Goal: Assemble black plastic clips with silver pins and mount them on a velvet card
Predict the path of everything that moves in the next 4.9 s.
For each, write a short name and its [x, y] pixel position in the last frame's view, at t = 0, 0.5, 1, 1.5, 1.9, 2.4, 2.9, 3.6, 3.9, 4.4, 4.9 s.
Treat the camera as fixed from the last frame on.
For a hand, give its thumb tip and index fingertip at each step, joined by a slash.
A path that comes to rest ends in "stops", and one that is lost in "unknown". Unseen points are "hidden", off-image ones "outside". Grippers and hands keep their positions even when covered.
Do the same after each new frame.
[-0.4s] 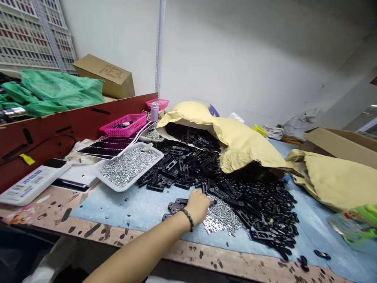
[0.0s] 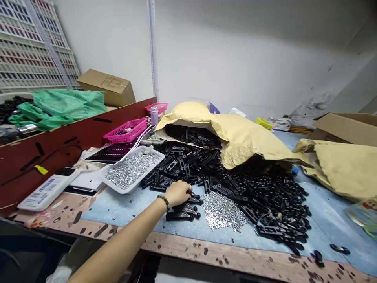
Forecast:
left hand: [191, 193]/[194, 190] outside outside [166, 279]/outside [156, 247]/[165, 242] [163, 223]/[173, 217] [162, 222]/[172, 217] [166, 219]/[175, 214] [166, 216]/[174, 212] [165, 212]/[172, 197] [171, 226]/[178, 214]

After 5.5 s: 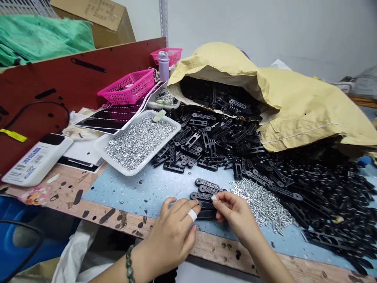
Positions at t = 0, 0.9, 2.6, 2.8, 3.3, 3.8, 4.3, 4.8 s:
white backing sheet with black adhesive strips: [194, 272] [194, 272] [190, 281] [190, 281] [194, 280] outside outside [187, 266]
left hand: [195, 224]/[206, 205] [194, 226]/[206, 208] [172, 267]/[162, 260] [178, 273]/[171, 259] outside outside outside outside
right hand: [211, 199]/[212, 202] [210, 199]/[211, 202] outside outside outside outside outside outside

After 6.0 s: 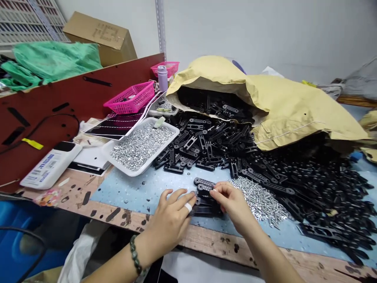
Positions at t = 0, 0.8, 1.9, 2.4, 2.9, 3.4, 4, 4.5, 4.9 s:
black plastic clip arm: [206, 200] [202, 199] [204, 190] stops
left hand: [186, 210]/[199, 198] [191, 204]/[202, 194] [196, 200]/[204, 191] [200, 200]/[208, 189] [201, 200]/[209, 189] [189, 187]/[208, 182] [180, 178]/[195, 171] [192, 193]/[202, 183] [196, 193]/[205, 182]
right hand: [211, 189]/[215, 198] [210, 192]/[217, 197] [211, 181]/[212, 184] [210, 181]/[211, 184] [211, 183]/[211, 185] [210, 185]/[207, 180] [217, 186]/[215, 185] [206, 177]/[208, 182] [208, 178]/[209, 181]

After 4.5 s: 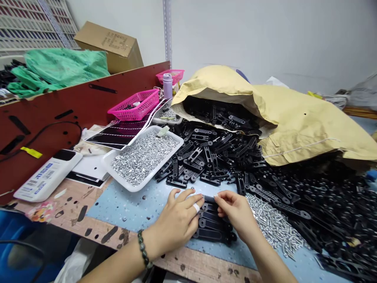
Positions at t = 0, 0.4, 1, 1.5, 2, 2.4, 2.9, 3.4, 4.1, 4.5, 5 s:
black plastic clip arm: [211, 236] [211, 236] [208, 249] [219, 256] [226, 276] [211, 270] [210, 269] [209, 269] [209, 261] [216, 262] [213, 261]
black plastic clip arm: [214, 226] [214, 226] [210, 240] [219, 247] [220, 265] [208, 254] [211, 251] [214, 248] stops
black plastic clip arm: [211, 218] [211, 218] [211, 233] [220, 240] [218, 258] [205, 240] [205, 237] stops
black plastic clip arm: [212, 210] [212, 210] [211, 223] [217, 228] [221, 244] [205, 230] [205, 227] stops
black plastic clip arm: [210, 201] [210, 202] [214, 215] [216, 218] [221, 231] [201, 218] [199, 212] stops
left hand: [197, 213]/[208, 202] [201, 214]/[211, 201] [208, 249]/[213, 207] [210, 246]/[216, 212] [219, 248]/[219, 244] [194, 227]/[191, 202] [202, 275]/[217, 240] outside/[206, 261] outside/[208, 261] outside/[202, 277] outside
right hand: [212, 195]/[214, 200] [213, 196]/[215, 199] [215, 239]/[212, 216] [224, 249]/[222, 221] [239, 237]/[225, 211] [217, 206]/[216, 222] [211, 266]/[202, 260] [215, 255]/[219, 246] [218, 253]/[218, 239] outside/[230, 278] outside

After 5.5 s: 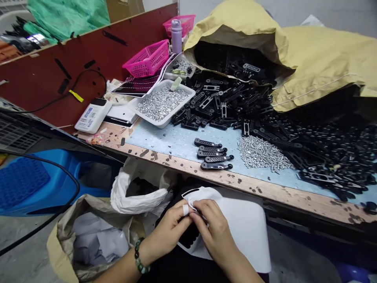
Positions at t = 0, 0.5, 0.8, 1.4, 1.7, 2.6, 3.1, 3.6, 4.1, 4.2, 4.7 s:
white backing sheet with black adhesive strips: [203, 224] [200, 214] [200, 214] [200, 214] [200, 214] [200, 214] [200, 214] [200, 214] [200, 214] [200, 214] [199, 202]
black plastic clip arm: [219, 159] [219, 159] [219, 159] [219, 159] [219, 159] [218, 154] [213, 152] stops
left hand: [196, 215]/[203, 219] [184, 197]/[192, 196] [194, 181]/[201, 183] [198, 168]/[205, 164] [194, 163]/[203, 153] [209, 167]/[215, 155] [191, 158]/[195, 141] [198, 164]/[204, 153] [199, 163]/[206, 152] [201, 162]/[207, 151] [184, 189]/[184, 182]
right hand: [195, 213]/[190, 207] [200, 194]/[206, 185] [210, 186]/[209, 171] [207, 180]/[201, 179] [233, 156]/[235, 150] [223, 155]/[227, 150] [215, 148]/[212, 151] [213, 148]/[211, 153] [214, 149]/[212, 153] [214, 150]/[214, 150] [204, 166]/[202, 168]

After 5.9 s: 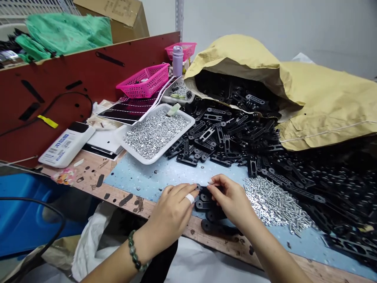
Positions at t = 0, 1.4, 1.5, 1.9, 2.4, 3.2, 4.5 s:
white backing sheet with black adhesive strips: [197, 265] [197, 265] [197, 265] outside outside stops
black plastic clip arm: [220, 229] [220, 229] [220, 229] [220, 229] [220, 229] [220, 229] [212, 222]
black plastic clip arm: [206, 194] [212, 199] [217, 198] [217, 198] [217, 198] [216, 198] [213, 200]
black plastic clip arm: [209, 188] [209, 188] [209, 188] [209, 188] [209, 188] [210, 188] [220, 190]
left hand: [189, 202]/[202, 191] [186, 211]/[199, 197] [171, 242]/[179, 222] outside [180, 258]/[188, 231] [207, 219]/[212, 200] [211, 222]/[217, 191]
right hand: [209, 185]/[209, 186] [231, 216]/[225, 204] [229, 252]/[223, 243] outside [241, 207]/[247, 222] [222, 191]/[227, 203] [217, 219]/[214, 199]

